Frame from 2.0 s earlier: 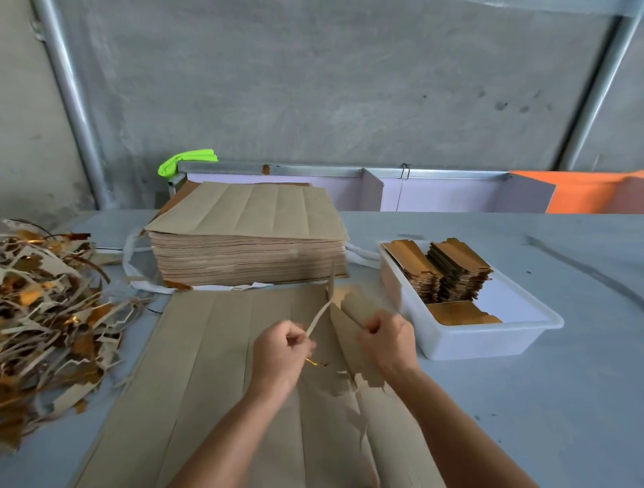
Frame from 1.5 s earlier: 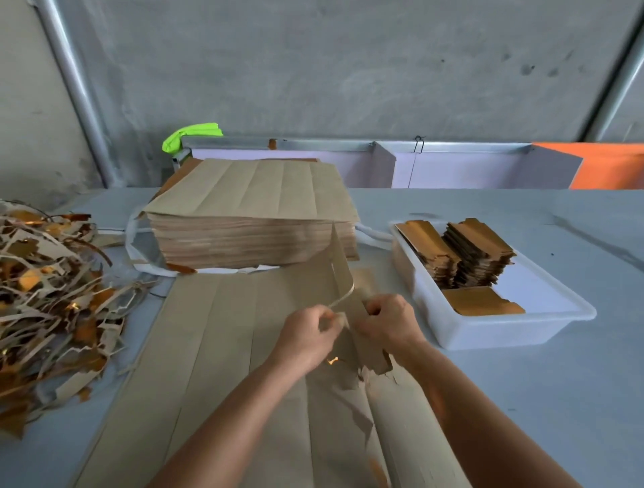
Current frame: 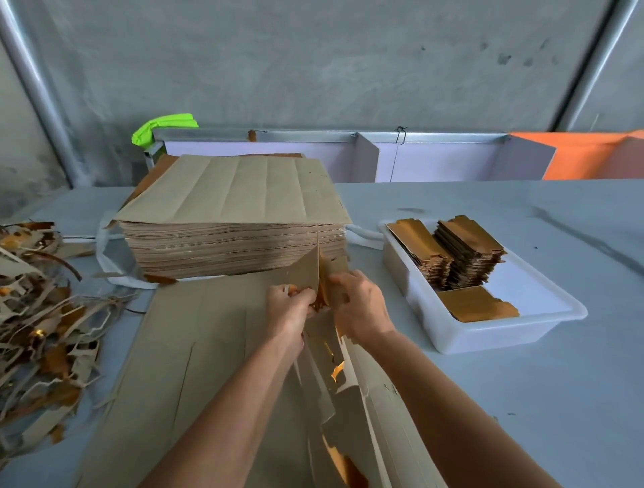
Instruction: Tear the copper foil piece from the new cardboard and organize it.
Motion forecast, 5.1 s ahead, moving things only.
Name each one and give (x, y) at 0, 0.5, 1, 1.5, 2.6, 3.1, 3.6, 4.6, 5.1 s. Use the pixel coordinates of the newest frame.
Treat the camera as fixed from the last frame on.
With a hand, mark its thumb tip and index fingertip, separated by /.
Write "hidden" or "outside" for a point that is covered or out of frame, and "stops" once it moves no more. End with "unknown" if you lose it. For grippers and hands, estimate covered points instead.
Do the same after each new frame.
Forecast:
large die-cut cardboard sheet with copper foil backing: (236, 367) (224, 366) (263, 387) (264, 380) (269, 369) (241, 345) (257, 352) (246, 361) (256, 371)
bunch of small copper foil cardboard cutouts: (340, 297) (335, 292) (330, 287) (336, 283) (344, 275) (349, 283) (368, 276) (321, 277) (306, 285)
left hand: (313, 296)/(309, 294) (319, 292)/(293, 279) (317, 291)/(316, 304) (306, 297)/(307, 310) (284, 292)/(290, 259) (311, 309)/(316, 319) (271, 263)/(275, 274) (225, 301)/(230, 298) (265, 250)/(260, 246)
right hand: (340, 296)/(324, 284) (332, 292)/(330, 295) (319, 296)/(328, 296) (329, 294)/(328, 286) (357, 262)/(342, 229) (354, 260)/(356, 263) (382, 262)/(373, 242) (330, 264)/(330, 268) (303, 264)/(308, 276)

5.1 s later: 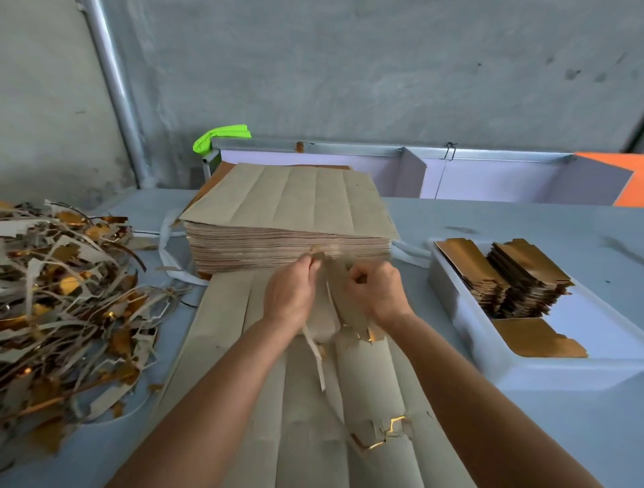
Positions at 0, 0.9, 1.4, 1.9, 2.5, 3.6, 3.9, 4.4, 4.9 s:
large die-cut cardboard sheet with copper foil backing: (297, 377) (261, 376) (284, 390) (299, 401) (271, 380) (297, 408) (282, 379) (278, 415) (278, 405)
bunch of small copper foil cardboard cutouts: (352, 297) (357, 265) (423, 289) (384, 343) (411, 309) (464, 285) (411, 286) (454, 313) (456, 352)
left hand: (315, 258)/(309, 254) (385, 323)/(358, 295) (330, 312)/(342, 322) (313, 310)/(334, 311) (385, 392)/(375, 373) (397, 356)/(374, 341) (398, 337)/(384, 350) (302, 326)/(308, 347) (389, 400)/(393, 387)
right hand: (350, 275)/(355, 288) (377, 259)/(394, 268) (452, 272)/(441, 241) (391, 317)/(400, 333) (434, 293)/(428, 308) (490, 269)/(487, 273) (440, 270)/(444, 293) (486, 294)/(489, 265) (489, 333)/(466, 302)

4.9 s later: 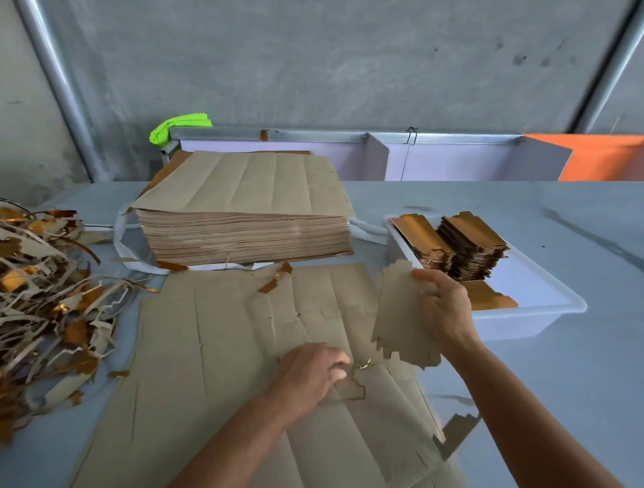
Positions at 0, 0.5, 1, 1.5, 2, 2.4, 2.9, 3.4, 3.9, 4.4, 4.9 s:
large die-cut cardboard sheet with copper foil backing: (241, 377) (245, 387) (234, 390) (217, 395) (221, 397) (227, 397) (233, 384) (232, 396) (225, 400) (207, 402) (223, 394)
bunch of small copper foil cardboard cutouts: (404, 314) (417, 322) (425, 337) (424, 373) (399, 409) (394, 404) (430, 324) (355, 334) (396, 339) (395, 366) (392, 370)
left hand: (346, 362)/(350, 351) (351, 382)/(345, 387) (394, 439)/(382, 408) (264, 344)/(265, 350) (302, 354)/(298, 364) (312, 360)/(308, 375) (357, 432)/(325, 438) (330, 337)/(331, 350) (346, 453)/(331, 412) (334, 393)/(281, 362) (294, 343)/(290, 321)
right hand: (431, 293)/(412, 268) (428, 291)/(416, 283) (434, 306)/(418, 298) (416, 339)/(398, 338) (349, 336)/(369, 376) (368, 373)/(376, 372) (444, 310)/(450, 317) (359, 330)/(366, 273) (393, 316)/(399, 290) (393, 343)/(404, 321) (394, 348)/(408, 300)

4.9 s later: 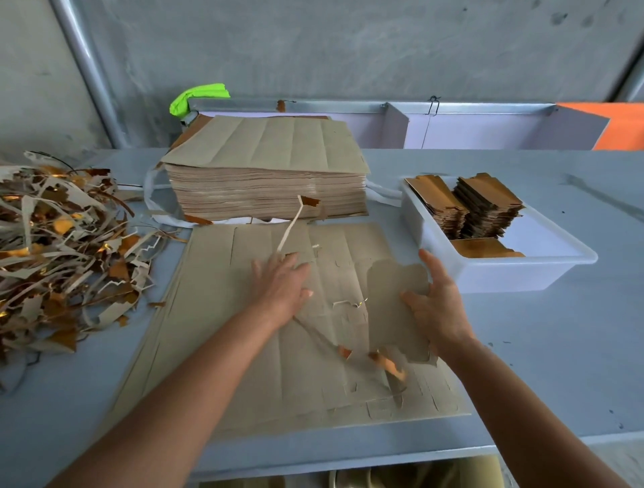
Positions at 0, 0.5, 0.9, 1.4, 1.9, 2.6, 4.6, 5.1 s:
large die-cut cardboard sheet with copper foil backing: (247, 327) (237, 334) (201, 332) (210, 329) (196, 331) (192, 333) hidden (251, 314)
bunch of small copper foil cardboard cutouts: (401, 310) (412, 319) (392, 324) (359, 343) (337, 335) (356, 311) (324, 311) (326, 290)
left hand: (310, 286)/(307, 268) (383, 396)/(381, 360) (242, 274)/(261, 295) (253, 269)/(270, 301) (279, 296)/(269, 311) (241, 299)/(237, 311) unknown
right hand: (403, 290)/(419, 247) (421, 301)/(435, 263) (388, 293)/(373, 287) (309, 305)/(342, 315) (318, 304)/(316, 302) (371, 300)/(375, 303) (298, 283)/(293, 283) (305, 260)/(310, 261)

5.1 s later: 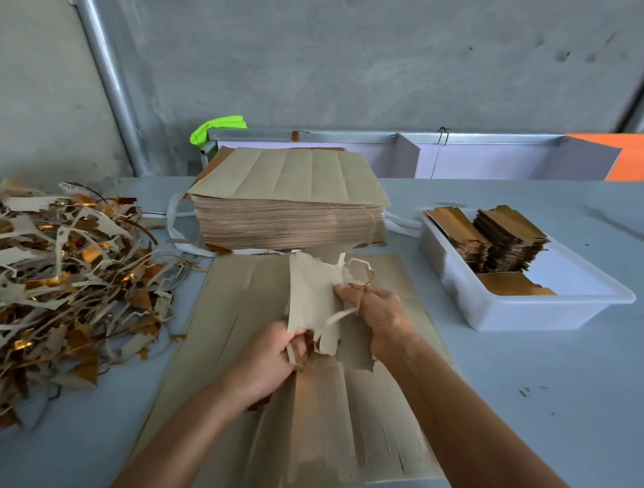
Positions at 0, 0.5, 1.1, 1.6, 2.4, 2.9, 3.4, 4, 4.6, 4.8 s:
large die-cut cardboard sheet with copper foil backing: (277, 352) (276, 351) (283, 347) (295, 361) (270, 363) (294, 352) (270, 329) (282, 344) (287, 343) (298, 348)
bunch of small copper foil cardboard cutouts: (352, 327) (387, 329) (386, 340) (381, 344) (431, 353) (410, 335) (410, 329) (458, 320) (413, 307) (388, 304)
left hand: (298, 342)/(310, 356) (271, 312)/(283, 325) (263, 312)/(279, 316) (296, 322)/(308, 339) (297, 391)/(307, 342) (350, 326)/(375, 254) (385, 294)/(345, 269) (314, 259)/(313, 250) (310, 265)/(320, 250) (327, 272)/(338, 261)
right hand: (331, 295)/(336, 297) (386, 311)/(394, 311) (388, 323)/(372, 312) (343, 337)/(350, 327) (420, 335)/(401, 312) (417, 320)/(384, 304) (408, 328)/(379, 316) (462, 296)/(460, 247) (411, 282)/(422, 266) (386, 283)/(373, 262)

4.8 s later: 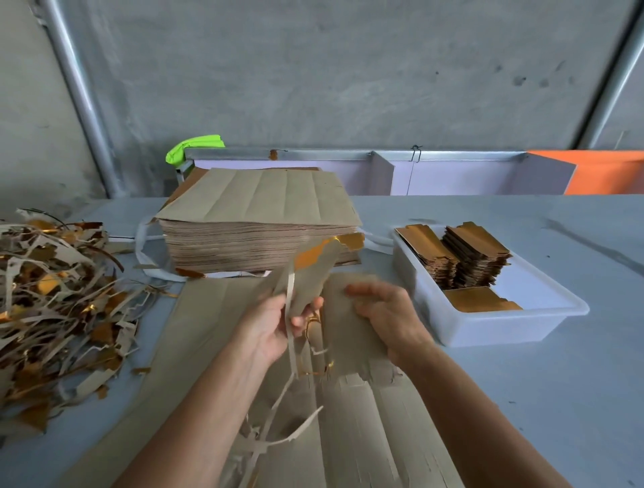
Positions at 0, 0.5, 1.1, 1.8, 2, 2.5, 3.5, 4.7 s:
large die-cut cardboard sheet with copper foil backing: (267, 377) (271, 385) (243, 382) (268, 396) (259, 386) (279, 391) (292, 383) (281, 420)
bunch of small copper foil cardboard cutouts: (357, 327) (368, 318) (403, 323) (406, 373) (397, 370) (336, 359) (363, 330) (386, 283)
left hand: (297, 296)/(308, 285) (334, 327)/(316, 315) (220, 281)/(244, 294) (251, 289)/(274, 292) (231, 242)/(256, 232) (286, 231)/(314, 231) (262, 254)/(267, 245) (265, 322)/(264, 300)
right hand: (355, 306)/(342, 285) (361, 290)/(357, 295) (409, 299)/(410, 301) (403, 334)/(399, 336) (387, 326)/(389, 337) (317, 306)/(335, 321) (350, 312)/(365, 324) (402, 282)/(404, 252)

